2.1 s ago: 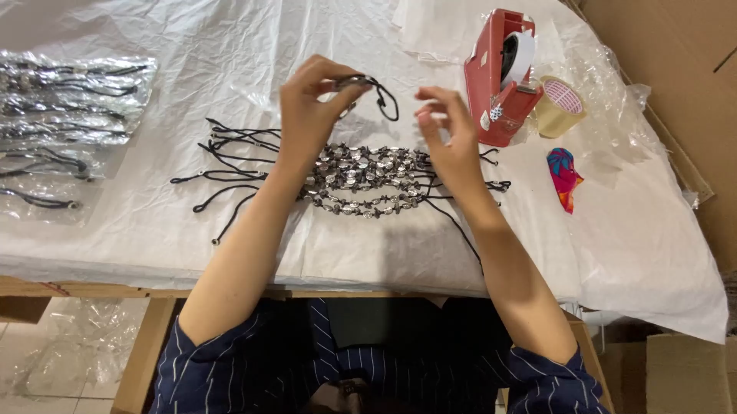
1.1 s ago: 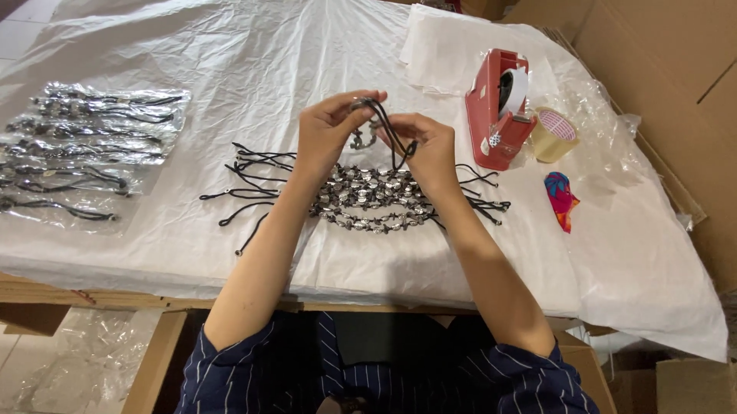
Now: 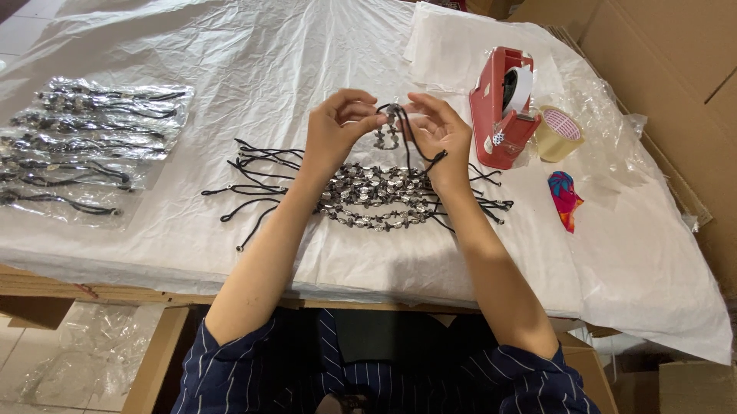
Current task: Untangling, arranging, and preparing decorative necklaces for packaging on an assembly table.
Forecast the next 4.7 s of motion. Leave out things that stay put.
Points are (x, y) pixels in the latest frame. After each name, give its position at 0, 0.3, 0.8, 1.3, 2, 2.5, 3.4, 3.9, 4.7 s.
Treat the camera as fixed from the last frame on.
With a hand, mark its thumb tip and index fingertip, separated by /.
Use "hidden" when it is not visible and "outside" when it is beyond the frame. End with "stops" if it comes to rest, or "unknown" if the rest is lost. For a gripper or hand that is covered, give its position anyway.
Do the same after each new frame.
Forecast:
silver bead necklace with black cord: (391, 120) (398, 120) (396, 125) (389, 126) (410, 131) (406, 129) (407, 130) (403, 130) (391, 125)
left hand: (388, 121)/(374, 98) (394, 120)/(389, 110) (390, 130)/(381, 107) (395, 125)/(388, 113) (405, 141)/(406, 128) (402, 139)/(403, 127) (404, 142)/(403, 129) (398, 137)/(388, 121) (394, 125)/(380, 107)
right hand: (400, 118)/(415, 90) (409, 115)/(417, 101) (403, 116)/(412, 102) (383, 135)/(406, 87) (424, 111)/(431, 106) (415, 122)/(429, 107) (416, 117)/(433, 116) (409, 125)/(421, 119) (418, 119)/(428, 105)

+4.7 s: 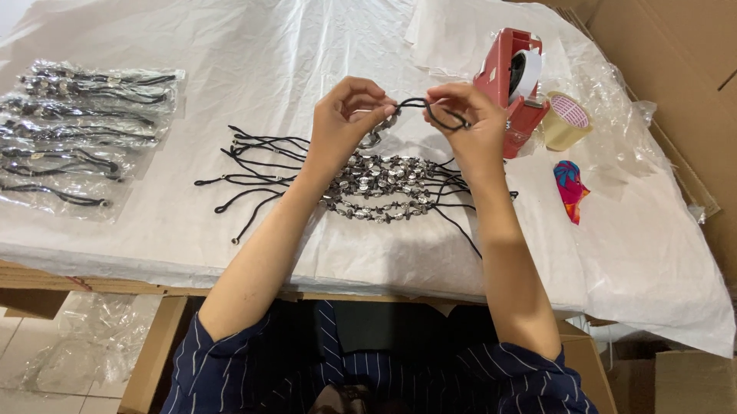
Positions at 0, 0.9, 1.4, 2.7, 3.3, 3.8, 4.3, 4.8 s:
silver bead necklace with black cord: (394, 112) (393, 97) (382, 57) (341, 60) (388, 44) outside outside outside
clear plastic sleeve: hidden (374, 123) (380, 78) (363, 81) (407, 65) (467, 11) (444, 9) (435, 17)
left hand: (397, 111)/(382, 91) (390, 105)/(381, 93) (344, 65)/(338, 53) (342, 77)/(351, 44) (391, 48)/(386, 10) outside outside outside
right hand: (423, 105)/(433, 89) (427, 50)/(441, 30) (394, 28)/(394, 27) outside outside outside outside outside

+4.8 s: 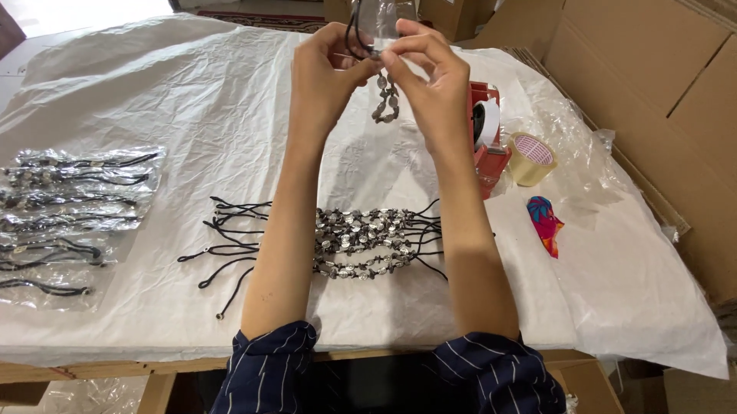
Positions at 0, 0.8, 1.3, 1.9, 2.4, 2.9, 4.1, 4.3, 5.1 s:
silver bead necklace with black cord: (380, 63) (385, 68) (373, 69) (355, 62) (346, 66) (330, 66) (412, 113) (413, 119) (427, 120)
clear plastic sleeve: (387, 83) (384, 86) (374, 85) (357, 73) (348, 77) (333, 80) (403, 133) (403, 135) (414, 137)
left hand: (379, 65)/(369, 50) (374, 34)/(374, 37) (382, 21)/(372, 20) outside/(331, 6) (335, 6)/(327, 5) (329, 10)/(320, 3) (407, 53)/(408, 56) (411, 66)/(413, 67) (421, 58)/(421, 62)
right hand: (385, 54)/(389, 51) (382, 53)/(410, 35) (380, 54)/(395, 46) (340, 97)/(350, 79) (326, 106)/(340, 88) (349, 71)/(369, 17) (453, 2)/outside (458, 9)/(471, 7) (477, 1)/outside

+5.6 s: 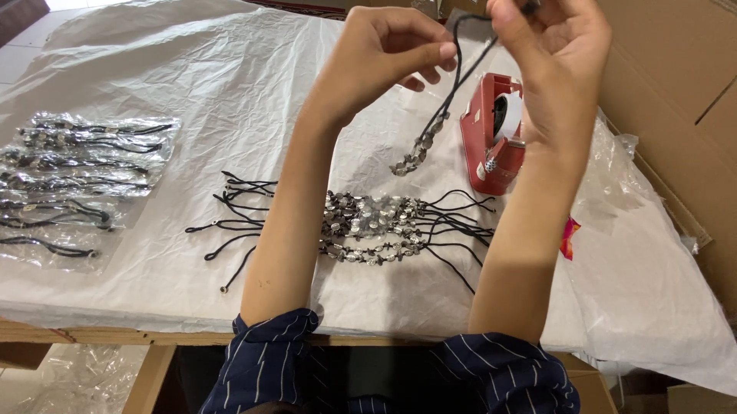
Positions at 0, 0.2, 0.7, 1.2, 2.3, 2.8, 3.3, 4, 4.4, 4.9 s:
left hand: (456, 50)/(451, 54) (467, 67)/(461, 71) (457, 50)/(447, 53) (457, 44)/(447, 53) (472, 89)/(461, 69) (471, 87)/(458, 73) (468, 94)/(456, 81) (465, 77)/(451, 67) (468, 86)/(465, 67) (475, 82)/(477, 80)
right hand: (490, 7)/outside (488, 25)/(500, 16) outside (495, 24)/(518, 2) (495, 15)/outside (489, 8)/outside (495, 4)/outside (474, 15)/(507, 0) outside (513, 0)/(526, 10)

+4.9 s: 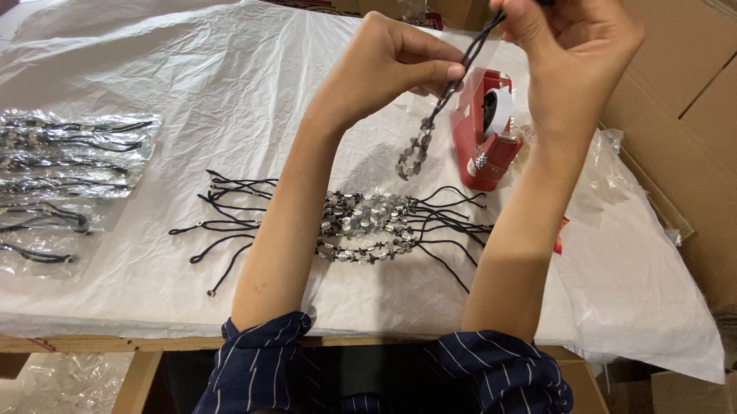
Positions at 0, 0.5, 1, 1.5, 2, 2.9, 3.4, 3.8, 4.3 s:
silver bead necklace with black cord: (433, 115) (422, 111) (422, 73) (429, 98) (397, 116) (415, 115) (384, 73) (381, 145) (381, 145)
clear plastic sleeve: (421, 129) (416, 123) (414, 87) (426, 99) (399, 110) (420, 106) (399, 60) (382, 144) (378, 155)
left hand: (465, 74)/(467, 72) (456, 49)/(458, 52) outside outside (429, 22)/(424, 5) (435, 82)/(432, 65) (384, 74)/(389, 64) (361, 80)/(382, 74) (369, 148)/(364, 132)
right hand: outside/(515, 1) (493, 6)/outside outside outside outside/(485, 1) outside/(514, 13) (430, 40)/(430, 44) (403, 174)/(398, 172) (391, 178)/(390, 161)

